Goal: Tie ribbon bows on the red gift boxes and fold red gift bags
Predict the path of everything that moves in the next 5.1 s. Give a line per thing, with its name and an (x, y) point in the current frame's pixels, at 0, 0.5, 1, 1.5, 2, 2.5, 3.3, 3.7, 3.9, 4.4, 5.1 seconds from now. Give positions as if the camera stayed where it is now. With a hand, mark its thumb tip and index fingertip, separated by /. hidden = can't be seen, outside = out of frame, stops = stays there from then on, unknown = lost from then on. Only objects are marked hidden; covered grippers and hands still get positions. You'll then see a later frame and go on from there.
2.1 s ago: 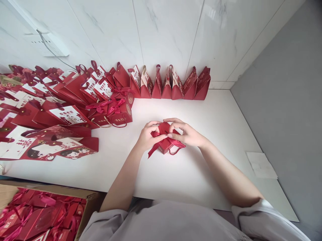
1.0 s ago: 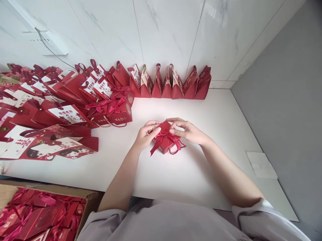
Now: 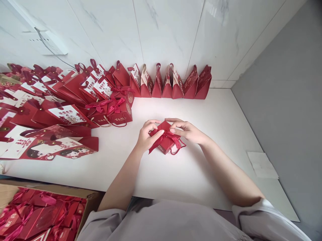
left hand: (163, 131)/(157, 135) (167, 136)/(165, 137) (159, 134)/(159, 134) (160, 131)/(155, 138) (157, 130)/(152, 137) (158, 128)/(153, 138) (157, 128)/(151, 138) (163, 133)/(162, 129) (163, 134)/(164, 133) (163, 135)/(165, 134) (151, 127)/(148, 125)
right hand: (171, 130)/(171, 135) (170, 131)/(172, 136) (172, 132)/(172, 136) (172, 128)/(175, 135) (175, 128)/(177, 136) (174, 128)/(177, 135) (174, 127)/(178, 134) (184, 122)/(184, 133) (184, 128)/(183, 141) (178, 146)/(185, 156) (188, 140)/(186, 141)

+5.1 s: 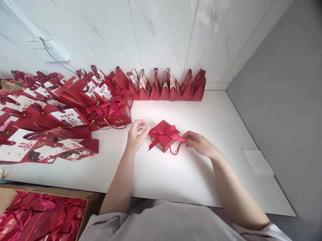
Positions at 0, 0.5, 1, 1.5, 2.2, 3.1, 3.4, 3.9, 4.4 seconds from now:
left hand: (149, 128)/(147, 126) (157, 140)/(158, 148) (158, 142)/(159, 147) (151, 135)/(150, 134) (157, 125)/(159, 133) (153, 123)/(154, 130) (159, 130)/(158, 130) (159, 134)/(160, 134) (155, 132)/(154, 132)
right hand: (186, 139)/(184, 141) (171, 126)/(173, 129) (171, 126)/(170, 132) (172, 125)/(176, 131) (155, 155)/(149, 135) (175, 146)/(178, 151) (173, 125)/(173, 127) (169, 138)/(174, 139) (175, 134)/(172, 133)

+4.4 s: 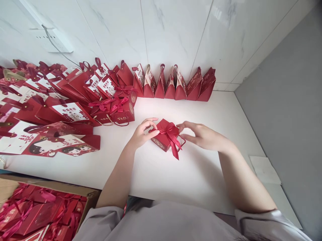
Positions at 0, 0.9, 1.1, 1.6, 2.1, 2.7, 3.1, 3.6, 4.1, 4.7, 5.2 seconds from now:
left hand: (160, 132)/(158, 132) (159, 130)/(152, 137) (158, 130)/(151, 137) (157, 130)/(151, 137) (158, 131)/(152, 140) (158, 127)/(154, 138) (162, 130)/(152, 139) (160, 130)/(155, 139) (160, 128)/(153, 138) stops
right hand: (181, 136)/(178, 135) (173, 129)/(176, 139) (173, 129)/(177, 138) (174, 128)/(178, 136) (179, 125)/(181, 135) (176, 148)/(181, 157) (180, 151)/(189, 158) (178, 149)/(182, 156) (178, 151)/(183, 159) (180, 148)/(187, 157) (182, 148)/(188, 158)

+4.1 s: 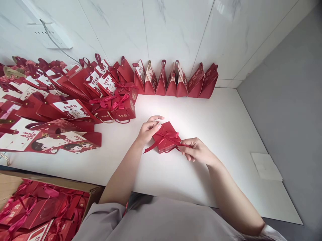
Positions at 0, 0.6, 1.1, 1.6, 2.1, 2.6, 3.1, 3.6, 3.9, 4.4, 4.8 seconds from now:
left hand: (162, 125)/(155, 134) (162, 126)/(155, 134) (161, 127)/(152, 134) (159, 128)/(157, 125) (157, 145)/(159, 156) (154, 144)/(152, 153) (156, 147)/(156, 152) (158, 148)/(154, 153) (158, 142)/(156, 135) (161, 131)/(158, 137) (162, 128)/(156, 133)
right hand: (179, 147)/(184, 155) (181, 144)/(189, 153) (183, 144)/(190, 154) (193, 139)/(192, 144) (175, 133)/(175, 138) (175, 129)/(181, 137) (172, 128)/(176, 137) (173, 127)/(177, 136) (181, 119)/(179, 118) (153, 167)/(148, 153) (162, 156)/(153, 155)

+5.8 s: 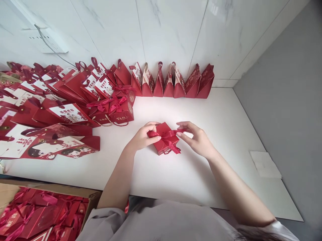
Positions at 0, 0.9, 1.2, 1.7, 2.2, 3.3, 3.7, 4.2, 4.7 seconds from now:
left hand: (160, 137)/(152, 138) (162, 135)/(155, 139) (167, 144)/(160, 140) (163, 142)/(162, 142) (159, 131)/(155, 139) (158, 132)/(154, 140) (158, 133)/(153, 140) (165, 130)/(166, 133) (168, 138)/(166, 136)
right hand: (179, 132)/(178, 127) (165, 162)/(164, 165) (175, 149)/(174, 150) (173, 134)/(171, 142) (170, 132)/(172, 138) (177, 137)/(176, 138) (177, 135)/(176, 138) (171, 129)/(170, 134) (164, 119)/(165, 130)

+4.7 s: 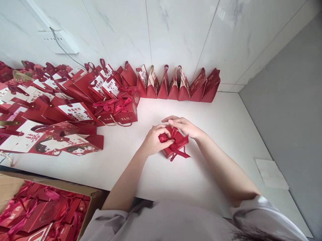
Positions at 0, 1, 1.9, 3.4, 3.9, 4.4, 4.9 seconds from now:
left hand: (172, 141)/(170, 138) (167, 142)/(169, 134) (172, 145)/(172, 143) (168, 144)/(159, 150) (167, 140)/(162, 147) (173, 147)/(164, 145) (167, 137)/(161, 145)
right hand: (169, 122)/(169, 132) (175, 142)/(167, 133) (181, 143)/(180, 141) (185, 159)/(192, 171) (176, 167)/(180, 178) (190, 141)/(188, 144) (180, 146)/(182, 151)

